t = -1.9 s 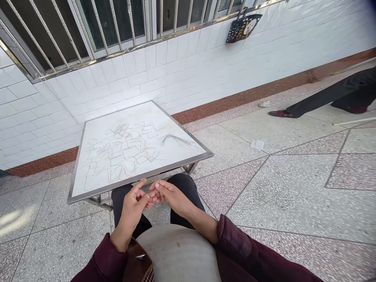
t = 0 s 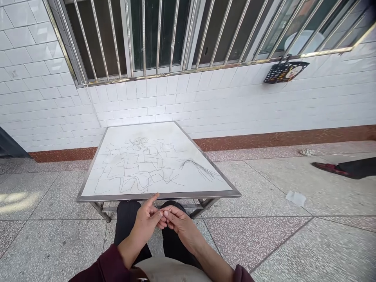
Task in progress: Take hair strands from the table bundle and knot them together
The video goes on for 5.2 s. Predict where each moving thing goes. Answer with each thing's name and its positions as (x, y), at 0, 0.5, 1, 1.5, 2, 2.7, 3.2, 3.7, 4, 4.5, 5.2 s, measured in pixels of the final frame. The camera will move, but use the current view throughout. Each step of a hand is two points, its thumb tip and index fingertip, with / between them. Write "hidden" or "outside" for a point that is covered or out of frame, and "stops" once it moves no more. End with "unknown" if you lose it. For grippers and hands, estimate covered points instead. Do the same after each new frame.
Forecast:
thin dark strand: (163, 212) (162, 208) (161, 197) (139, 165) (136, 164) hidden hidden hidden hidden hidden hidden
left hand: (164, 207)/(158, 194) (162, 198)/(164, 195) (157, 213)/(158, 211) (151, 221)/(154, 216) (153, 221)/(153, 219) (155, 217)/(154, 218) (159, 214)/(162, 217) (161, 214)/(165, 216) (161, 214)/(165, 216) (160, 213)/(163, 216) (159, 213)/(160, 216)
right hand: (164, 209)/(161, 213) (165, 208)/(164, 211) (160, 188)/(161, 188) (139, 160)/(139, 161) (137, 158)/(136, 160) (137, 179)/(136, 184) (187, 194)/(186, 202) (204, 163)/(201, 164) (197, 159)/(198, 161) (201, 158)/(202, 159) (203, 151)/(203, 153)

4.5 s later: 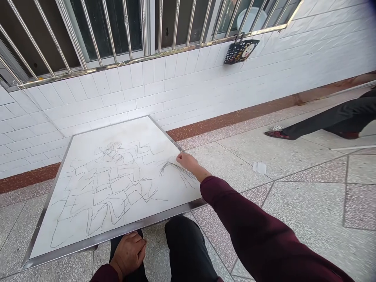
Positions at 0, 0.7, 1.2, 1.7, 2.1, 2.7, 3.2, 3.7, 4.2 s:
thin dark strand: (176, 161) (175, 163) (159, 243) outside outside outside outside outside outside
left hand: (143, 245)/(147, 247) (141, 245)/(143, 249) (123, 248)/(131, 221) outside/(133, 251) outside/(134, 257) outside/(144, 264) outside/(137, 267) outside/(123, 253) outside/(139, 257)
right hand: (178, 159)/(179, 160) (177, 159)/(178, 161) (162, 241)/(165, 246) outside/(143, 280) outside/(143, 275) outside outside outside/(151, 281) outside

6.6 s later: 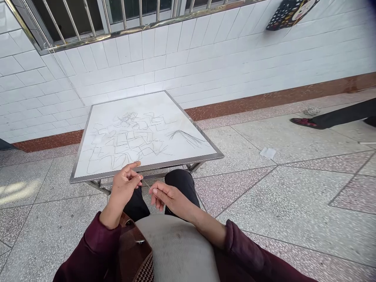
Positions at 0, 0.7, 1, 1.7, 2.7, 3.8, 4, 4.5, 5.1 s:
thin dark strand: (147, 186) (146, 189) (147, 193) (151, 197) (151, 189) (156, 179) (157, 177) (156, 178) (156, 185)
left hand: (143, 175)/(140, 164) (140, 175)/(139, 166) (144, 179)/(143, 170) (151, 185)/(150, 175) (149, 178)/(146, 170) (141, 173)/(140, 167) (132, 169)/(136, 168) (138, 178)/(136, 169) (154, 181)/(152, 172)
right hand: (152, 189)/(151, 196) (150, 197)/(154, 204) (152, 202)/(153, 209) (157, 205)/(157, 211) (153, 194)/(152, 193) (160, 187)/(156, 181) (162, 185)/(158, 179) (163, 185)/(159, 181) (157, 189)/(157, 192)

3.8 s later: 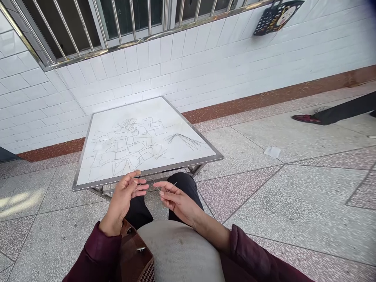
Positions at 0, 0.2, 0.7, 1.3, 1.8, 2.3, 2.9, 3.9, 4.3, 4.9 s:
thin dark strand: (155, 183) (156, 182) (155, 182) (155, 190) (152, 196) (149, 185) (146, 184) (150, 183) (148, 184) (145, 187)
left hand: (140, 178)/(139, 172) (131, 175)/(136, 173) (137, 183)/(135, 174) (152, 186)/(151, 177) (145, 183)/(142, 173) (154, 189)/(149, 173) (145, 183)/(148, 172) (149, 180)/(143, 167) (148, 179)/(141, 167) (145, 183)/(141, 171)
right hand: (159, 191)/(155, 185) (161, 189)/(157, 183) (161, 189)/(158, 185) (156, 193)/(157, 196) (170, 177)/(159, 185) (150, 182)/(146, 184) (152, 183)/(146, 186) (153, 182)/(153, 182) (151, 184)/(151, 182) (151, 187)/(146, 188)

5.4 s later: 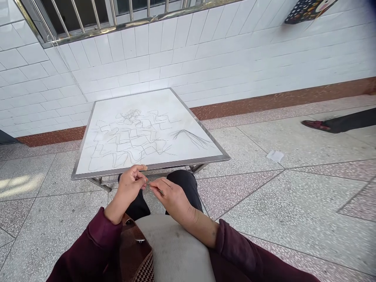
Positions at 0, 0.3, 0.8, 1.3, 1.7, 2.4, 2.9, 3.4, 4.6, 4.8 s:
thin dark strand: (148, 185) (149, 184) (156, 177) (154, 180) (157, 179) (171, 172) (163, 169) (152, 178) (149, 186) (151, 189)
left hand: (146, 179)/(147, 169) (147, 179)/(149, 169) (143, 170)/(141, 160) (150, 173)/(147, 158) (157, 172)/(153, 161) (153, 159)/(151, 153) (162, 170)/(165, 166) (153, 167)/(156, 166) (149, 184)/(149, 170) (151, 187)/(148, 170)
right hand: (153, 186)/(149, 187) (153, 185)/(151, 188) (171, 177)/(168, 176) (159, 185)/(154, 182) (159, 184)/(155, 181) (172, 173)/(169, 170) (166, 170)/(164, 172) (156, 180)/(154, 181) (154, 183)/(151, 185) (153, 185)/(151, 187)

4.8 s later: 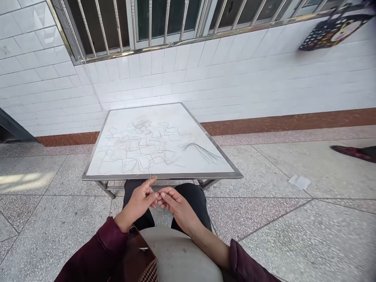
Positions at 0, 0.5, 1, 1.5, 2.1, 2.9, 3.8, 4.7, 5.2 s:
thin dark strand: (159, 196) (164, 198) (163, 190) (168, 198) (168, 201) (104, 170) hidden hidden hidden
left hand: (159, 193)/(157, 177) (162, 198)/(162, 181) (166, 207)/(173, 201) (171, 203)/(174, 210) (167, 204)/(174, 205) (105, 171)/(105, 173) (117, 186)/(122, 185) (148, 201)/(153, 202) (151, 201)/(155, 202)
right hand: (161, 191)/(159, 194) (170, 191)/(168, 190) (165, 189)/(165, 189) (168, 186)/(168, 191) (167, 185)/(164, 187) (176, 203)/(175, 202) (177, 202)/(175, 202) (208, 158)/(207, 158) (209, 162)/(208, 164)

